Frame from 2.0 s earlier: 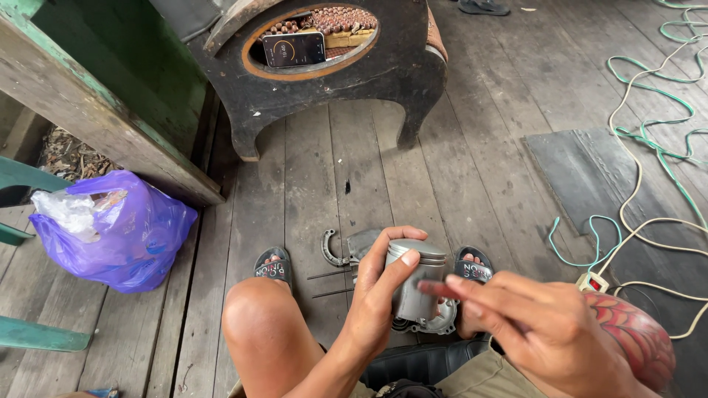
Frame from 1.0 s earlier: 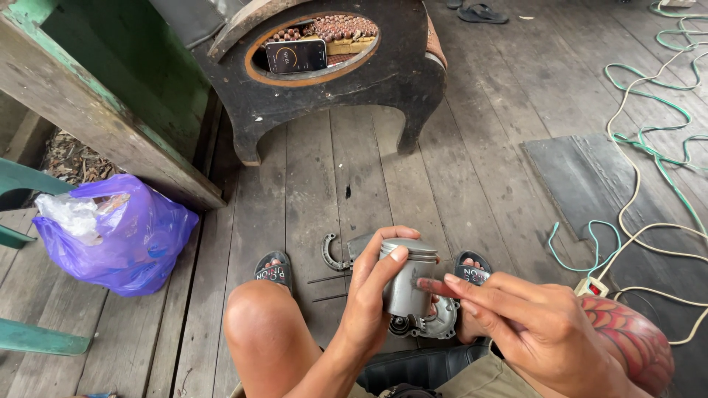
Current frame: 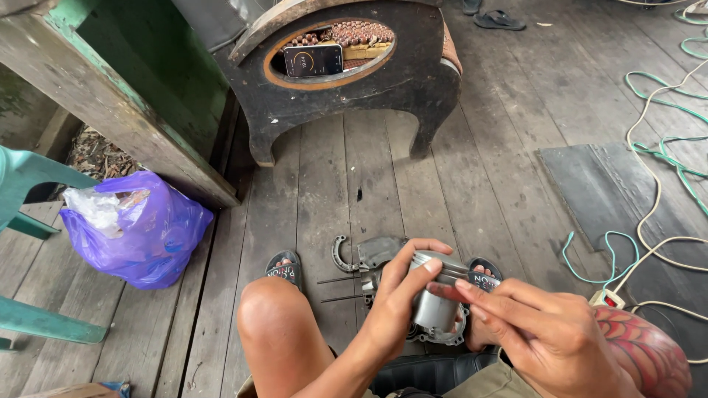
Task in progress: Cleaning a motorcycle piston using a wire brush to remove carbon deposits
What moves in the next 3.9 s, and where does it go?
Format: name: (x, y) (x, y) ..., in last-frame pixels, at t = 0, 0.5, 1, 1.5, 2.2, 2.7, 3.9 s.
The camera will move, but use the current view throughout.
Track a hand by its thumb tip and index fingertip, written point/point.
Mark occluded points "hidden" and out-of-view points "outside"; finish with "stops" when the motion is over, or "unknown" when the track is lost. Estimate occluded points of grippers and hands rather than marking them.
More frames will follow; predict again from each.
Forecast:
silver motorcycle piston: (439, 294) (426, 290) (437, 287) (450, 293) (438, 288) (445, 292) (421, 284)
small red-handled wire brush: (454, 294) (470, 283) (468, 292) (464, 293) (466, 294) (464, 295) (479, 287)
left hand: (437, 262)/(446, 253) (415, 259)/(445, 253) (466, 313)/(452, 258) (494, 333)/(466, 261) (465, 320)/(455, 256) (477, 318)/(456, 255) (445, 317)/(437, 253)
right hand: (484, 309)/(464, 282) (508, 296)/(480, 275) (497, 308)/(479, 282) (498, 309)/(476, 286) (494, 310)/(479, 286) (491, 309)/(475, 285) (507, 306)/(490, 282)

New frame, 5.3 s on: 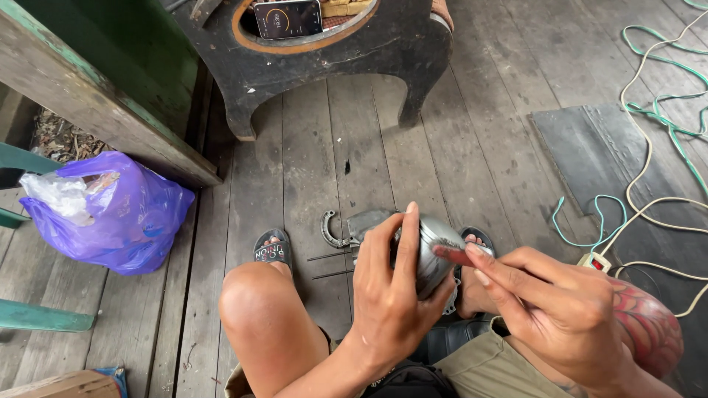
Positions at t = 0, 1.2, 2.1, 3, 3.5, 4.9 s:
silver motorcycle piston: (436, 254) (418, 258) (433, 258) (432, 254) (442, 261) (424, 273)
small red-handled wire brush: (461, 258) (468, 261) (456, 263) (440, 302) (485, 235) (440, 319)
left hand: (447, 263)/(412, 209) (435, 263)/(417, 218) (424, 268)/(429, 218) (445, 271)/(432, 215) (452, 278)/(445, 221) (423, 248)/(449, 231)
right hand: (490, 270)/(473, 252) (492, 274)/(480, 255) (478, 280)/(463, 257) (470, 313)/(448, 288) (506, 260)/(492, 228) (476, 319)/(455, 301)

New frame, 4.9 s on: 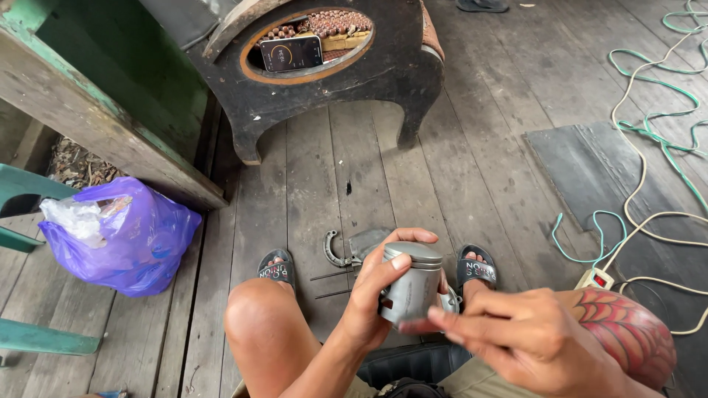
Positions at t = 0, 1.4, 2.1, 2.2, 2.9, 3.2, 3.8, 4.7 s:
small red-handled wire brush: (426, 326) (449, 282) (452, 277) (448, 282) (452, 276) (440, 294) (429, 315) (452, 287)
right hand: (459, 325)/(439, 308) (474, 300)/(455, 275) (474, 299)/(459, 273) (472, 300)/(458, 282) (476, 297)/(458, 272) (468, 311)/(451, 298) (460, 318)/(440, 299) (485, 299)/(470, 280)

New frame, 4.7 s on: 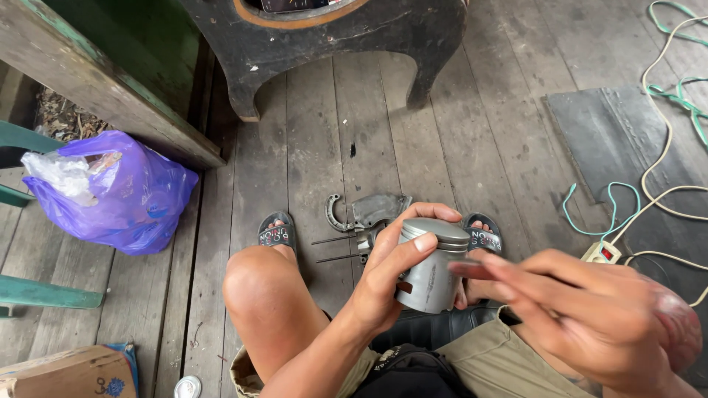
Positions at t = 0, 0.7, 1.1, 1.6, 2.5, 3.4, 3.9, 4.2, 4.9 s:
silver motorcycle piston: (431, 265) (445, 261) (434, 260) (443, 262) (444, 259) (434, 256) stops
small red-handled wire brush: (477, 271) (465, 270) (487, 260) (483, 272) (483, 270) (487, 256) (468, 290) stops
left hand: (434, 239)/(454, 223) (490, 302)/(461, 219) (467, 296)/(457, 221) (482, 296)/(458, 221) (469, 282)/(439, 199) (458, 264)/(439, 220) (465, 267)/(441, 219) (464, 265)/(440, 218) (460, 264)/(439, 217)
right hand: (514, 285)/(498, 264) (500, 276)/(483, 257) (520, 273)/(501, 252) (513, 286)/(497, 259) (507, 288)/(488, 256) (513, 280)/(494, 253) (499, 297)/(478, 264) (498, 297)/(478, 263) (498, 295)/(473, 267)

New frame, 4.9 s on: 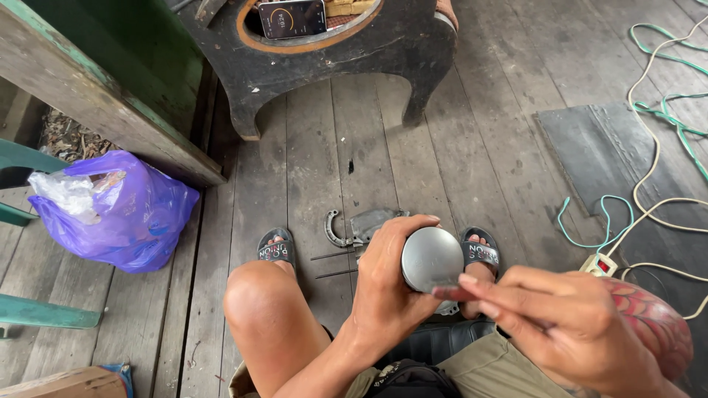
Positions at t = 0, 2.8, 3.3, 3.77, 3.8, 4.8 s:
silver motorcycle piston: (431, 260) (431, 260) (430, 262) (428, 260) (428, 260) (446, 262)
small red-handled wire brush: (459, 294) hidden hidden hidden hidden (447, 314)
left hand: (454, 271)/(432, 225) (454, 268)/(433, 224) (454, 275)/(431, 225) (452, 271)/(429, 224) (451, 272)/(429, 224) (470, 289)/(449, 230)

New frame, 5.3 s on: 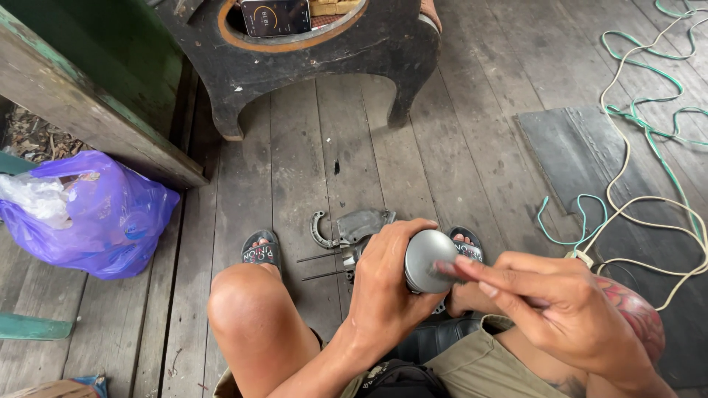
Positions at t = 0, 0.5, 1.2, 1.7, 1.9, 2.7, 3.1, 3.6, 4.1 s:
silver motorcycle piston: (430, 262) (409, 251) (428, 261) stops
small red-handled wire brush: (457, 272) (459, 244) (454, 273) (464, 239) (451, 283) (488, 269) (463, 243) (461, 258) (463, 251)
left hand: (448, 273)/(432, 230) (426, 269)/(409, 219) (444, 272)/(430, 230) (443, 272)/(432, 231) (447, 276)/(433, 231) (442, 275)/(434, 228) (443, 273)/(435, 228) (443, 274)/(434, 229) (446, 268)/(433, 228)
right hand: (488, 287)/(459, 259) (485, 263)/(467, 233) (482, 292)/(454, 264) (489, 267)/(467, 235) (481, 290)/(455, 261) (505, 289)/(485, 256) (486, 268)/(465, 235) (487, 279)/(462, 247) (493, 272)/(466, 243)

